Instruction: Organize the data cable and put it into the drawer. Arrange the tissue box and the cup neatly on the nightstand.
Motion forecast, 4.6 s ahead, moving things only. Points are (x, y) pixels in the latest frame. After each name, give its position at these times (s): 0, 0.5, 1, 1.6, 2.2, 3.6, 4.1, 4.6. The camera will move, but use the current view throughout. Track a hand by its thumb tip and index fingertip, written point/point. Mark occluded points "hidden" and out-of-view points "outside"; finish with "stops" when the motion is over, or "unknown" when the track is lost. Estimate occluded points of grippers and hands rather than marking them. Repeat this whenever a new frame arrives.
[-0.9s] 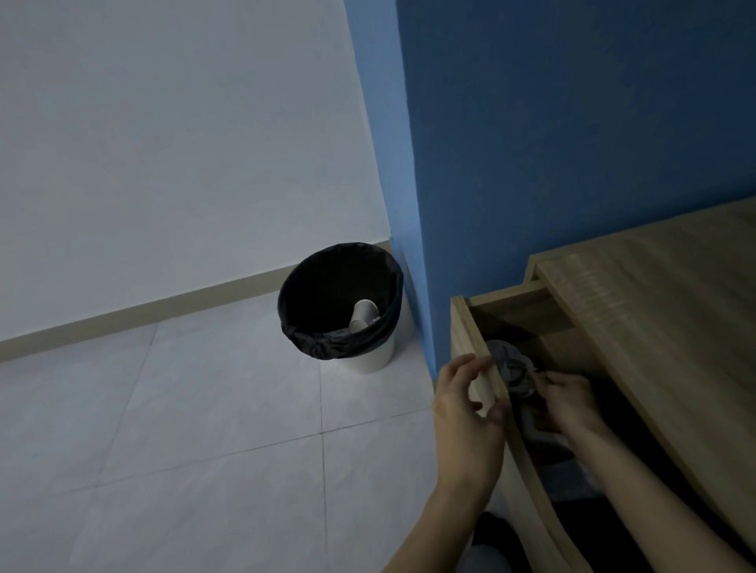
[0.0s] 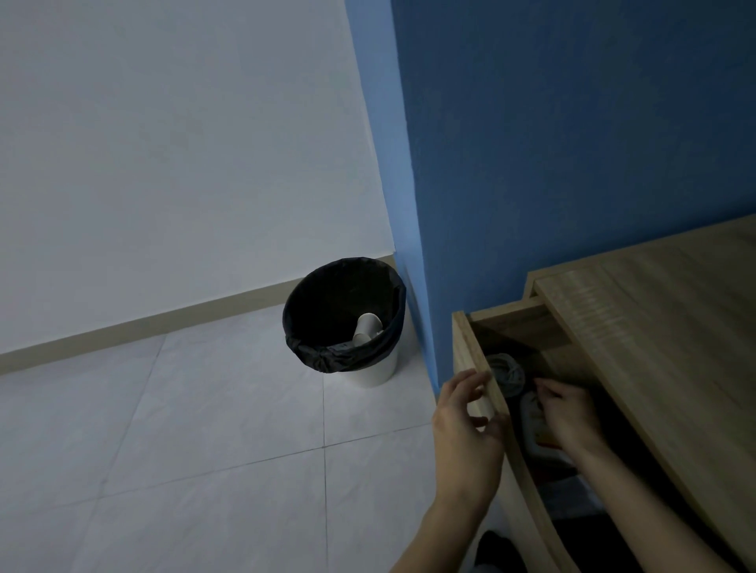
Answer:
wooden drawer: (526, 455) (532, 457) (603, 497) (632, 477) hidden hidden hidden hidden
left hand: (500, 415)/(497, 366) (516, 401)/(503, 363) (579, 383)/(553, 376) (635, 365)/(603, 349) outside outside outside outside
right hand: (541, 388)/(534, 375) (620, 425)/(615, 402) (726, 487)/(711, 467) (747, 505)/(711, 484) outside outside outside outside

